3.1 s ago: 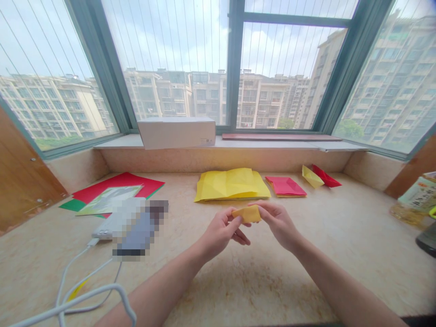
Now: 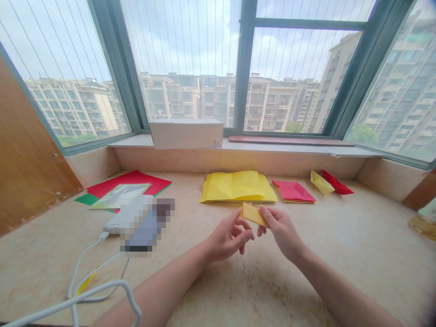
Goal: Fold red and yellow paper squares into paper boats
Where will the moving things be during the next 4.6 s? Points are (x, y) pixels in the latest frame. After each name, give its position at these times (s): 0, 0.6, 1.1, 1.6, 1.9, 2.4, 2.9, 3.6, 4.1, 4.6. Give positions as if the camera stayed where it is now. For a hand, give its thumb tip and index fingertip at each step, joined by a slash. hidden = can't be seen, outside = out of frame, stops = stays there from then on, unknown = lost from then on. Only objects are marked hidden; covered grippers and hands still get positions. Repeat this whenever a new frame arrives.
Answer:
orange-yellow folded paper: (253, 214) (244, 222) (246, 217) (244, 214) (246, 217) (244, 214) (246, 227) (249, 231) (253, 243) (248, 250)
left hand: (254, 232)/(253, 211) (247, 215)/(243, 219) (242, 211)/(237, 202) (239, 210)/(241, 206) (239, 208)/(239, 208) (228, 209)/(231, 193) (240, 222)/(246, 211) (243, 222)/(246, 223) (249, 234)/(251, 240) (254, 236)/(247, 244)
right hand: (260, 208)/(255, 224) (249, 222)/(246, 215) (254, 215)/(249, 206) (261, 218)/(255, 214) (256, 213)/(257, 223) (252, 223)/(247, 209) (254, 222)/(244, 220) (258, 220)/(251, 219) (257, 222)/(253, 219) (252, 226)/(249, 223)

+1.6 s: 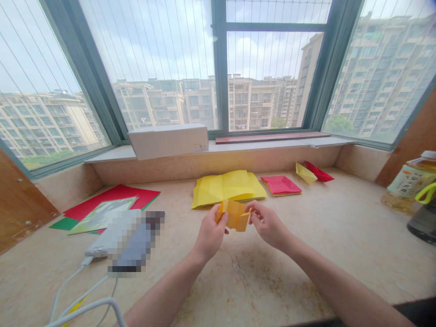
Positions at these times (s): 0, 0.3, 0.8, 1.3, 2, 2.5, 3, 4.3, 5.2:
orange-yellow folded paper: (235, 215) (236, 218) (235, 215) (238, 227) (241, 231) (245, 242) (241, 250) (246, 234) (249, 232)
left hand: (229, 212)/(231, 208) (229, 210)/(229, 210) (219, 212)/(220, 196) (232, 223)/(237, 212) (235, 223)/(237, 224) (241, 234)/(244, 239) (246, 235)/(240, 245) (243, 228)/(248, 230) (243, 235)/(243, 238)
right hand: (251, 216)/(246, 213) (245, 212)/(248, 221) (244, 223)/(238, 209) (245, 222)/(235, 221) (248, 219)/(242, 219) (247, 220)/(244, 219) (244, 226)/(240, 223) (244, 221)/(245, 222) (252, 211)/(248, 207)

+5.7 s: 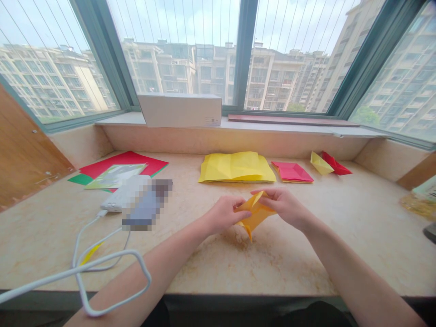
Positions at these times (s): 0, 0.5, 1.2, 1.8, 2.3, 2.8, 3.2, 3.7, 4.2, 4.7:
orange-yellow folded paper: (255, 213) (256, 213) (255, 213) (255, 217) stops
left hand: (250, 214)/(248, 218) (251, 215)/(252, 215) (249, 209)/(252, 213) (250, 211)/(250, 217) (254, 211)/(255, 207) (255, 209)/(253, 210) (257, 211)/(253, 214) (254, 211)/(254, 209) (256, 211)/(256, 209) (257, 209)/(258, 209)
right hand: (257, 197)/(249, 196) (259, 199)/(253, 197) (258, 204)/(254, 196) (256, 209)/(250, 205) (257, 202)/(253, 199) (254, 203)/(251, 199) (254, 204)/(253, 202) (261, 200)/(255, 200) (261, 200)/(254, 201) (260, 199)/(252, 193)

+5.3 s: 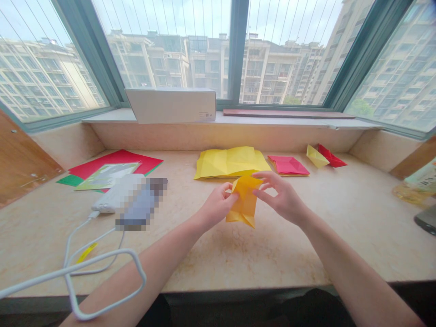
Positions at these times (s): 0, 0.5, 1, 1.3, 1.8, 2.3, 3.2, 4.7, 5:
orange-yellow folded paper: (245, 200) (243, 199) (242, 194) (241, 200) (240, 198) (235, 206) (235, 207) (240, 200) (242, 201)
left hand: (245, 192)/(241, 193) (250, 203)/(244, 190) (246, 197)/(242, 189) (246, 202)/(247, 196) (245, 196)/(242, 196) (239, 198)/(238, 206) (240, 200)/(243, 203) (234, 187)/(237, 191) (235, 189)/(240, 192)
right hand: (255, 191)/(253, 177) (253, 192)/(247, 183) (258, 193)/(254, 194) (251, 198)/(250, 192) (252, 200)/(242, 197) (248, 203)/(235, 198) (256, 200)/(243, 199) (245, 189)/(242, 194) (246, 187)/(243, 193)

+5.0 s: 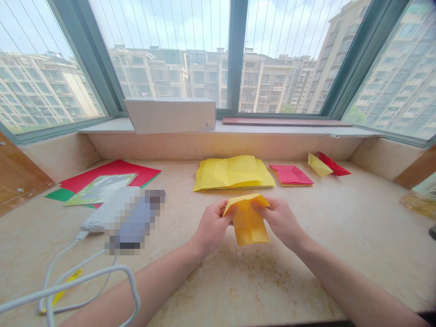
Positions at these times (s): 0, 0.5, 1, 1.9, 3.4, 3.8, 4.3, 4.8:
orange-yellow folded paper: (247, 218) (248, 220) (251, 220) (256, 223) (248, 233) (236, 214) stops
left hand: (240, 205)/(244, 207) (245, 209)/(243, 210) (242, 206)/(238, 197) (241, 208)/(237, 206) (244, 221)/(246, 227) (236, 206)/(238, 205) stops
right hand: (252, 202)/(248, 208) (244, 212)/(247, 215) (249, 207)/(247, 204) (261, 205)/(264, 207) (254, 214)/(250, 200) (256, 218)/(245, 212) (254, 220)/(244, 212) (253, 229)/(244, 216)

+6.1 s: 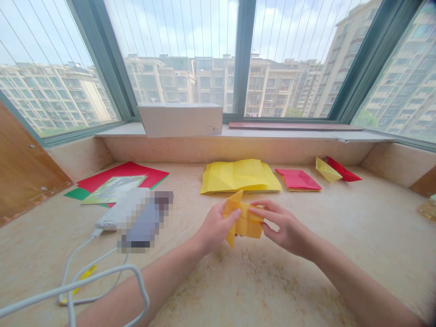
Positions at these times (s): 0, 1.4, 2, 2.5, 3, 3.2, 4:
orange-yellow folded paper: (245, 219) (255, 236) (255, 238) (254, 234) (252, 239) (244, 223) (241, 215)
left hand: (245, 210)/(243, 211) (250, 226)/(256, 232) (251, 231)/(253, 238) (253, 225)/(248, 226) (255, 224)/(255, 234) (244, 209)/(244, 220) (238, 202)/(239, 211)
right hand: (263, 224)/(247, 212) (255, 228)/(249, 223) (254, 224)/(256, 216) (257, 211)/(254, 211) (252, 217)/(249, 214) (256, 215)/(255, 199) (256, 219)/(250, 211)

